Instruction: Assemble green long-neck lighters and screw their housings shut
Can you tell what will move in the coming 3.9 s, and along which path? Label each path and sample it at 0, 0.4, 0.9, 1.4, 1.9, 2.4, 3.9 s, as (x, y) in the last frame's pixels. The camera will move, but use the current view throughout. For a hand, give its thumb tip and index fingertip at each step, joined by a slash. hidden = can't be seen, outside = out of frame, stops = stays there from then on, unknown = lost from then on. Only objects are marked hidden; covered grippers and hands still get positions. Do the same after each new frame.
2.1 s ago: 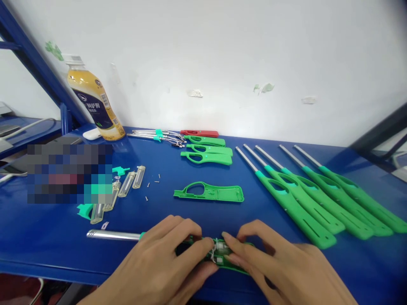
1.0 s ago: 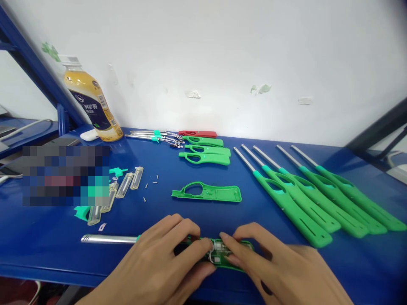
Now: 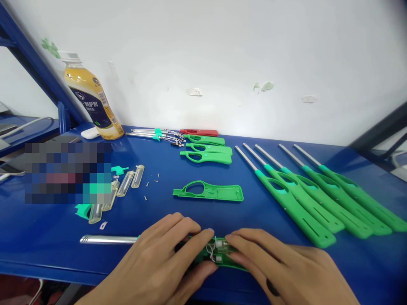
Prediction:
clear fuel tank: (225, 246) (224, 245) (224, 246) (226, 242) (225, 244) (225, 246) (234, 248)
left hand: (213, 257)/(215, 240) (210, 256)/(214, 240) (212, 256)/(215, 238) (211, 255)/(215, 240) (211, 254)/(216, 238) (212, 256)/(216, 241) (210, 257)/(211, 249)
right hand: (248, 259)/(226, 244) (249, 258)/(223, 245) (248, 251)/(225, 247) (251, 246)/(223, 243) (246, 252)/(222, 239) (248, 251)/(222, 240) (250, 228)/(229, 213)

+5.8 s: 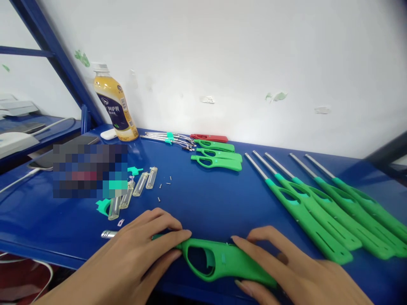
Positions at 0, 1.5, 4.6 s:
green long-neck lighter: (194, 252) (195, 253) (209, 270)
green housing cover half: (224, 259) (223, 258) (234, 287)
left hand: (176, 251)/(191, 238) (159, 242)/(199, 232) (164, 252)/(203, 254)

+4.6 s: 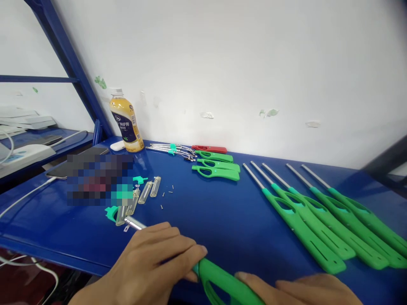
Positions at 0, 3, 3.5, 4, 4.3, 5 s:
green long-neck lighter: (207, 273) (225, 217) stops
green housing cover half: (228, 286) (238, 229) (238, 229) (238, 229) (238, 229) (232, 223)
red-handled screwdriver: hidden hidden (362, 272) (368, 271) (356, 273) (338, 257)
small screw: hidden (265, 262) (268, 265) (272, 268) hidden hidden
left hand: (166, 254)/(201, 256) (254, 256)/(280, 268) (257, 256)/(284, 268) (260, 259)/(277, 255) (258, 251)/(285, 241) (257, 253)/(280, 251)

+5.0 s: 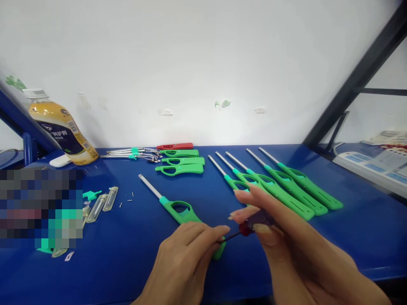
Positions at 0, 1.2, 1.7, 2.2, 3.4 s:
green long-neck lighter: (182, 214) (187, 213) (186, 226) (171, 253) (167, 252)
green housing cover half: (189, 219) (192, 217) (204, 239) (202, 252) (200, 247)
red-handled screwdriver: (247, 228) (242, 226) (246, 231) (250, 238) (247, 231)
left hand: (213, 241)/(231, 232) (208, 243)/(232, 232) (197, 246)/(225, 236) (214, 259)/(224, 240) (213, 251)/(225, 233)
right hand: (255, 221)/(251, 191) (240, 222)/(233, 206) unknown

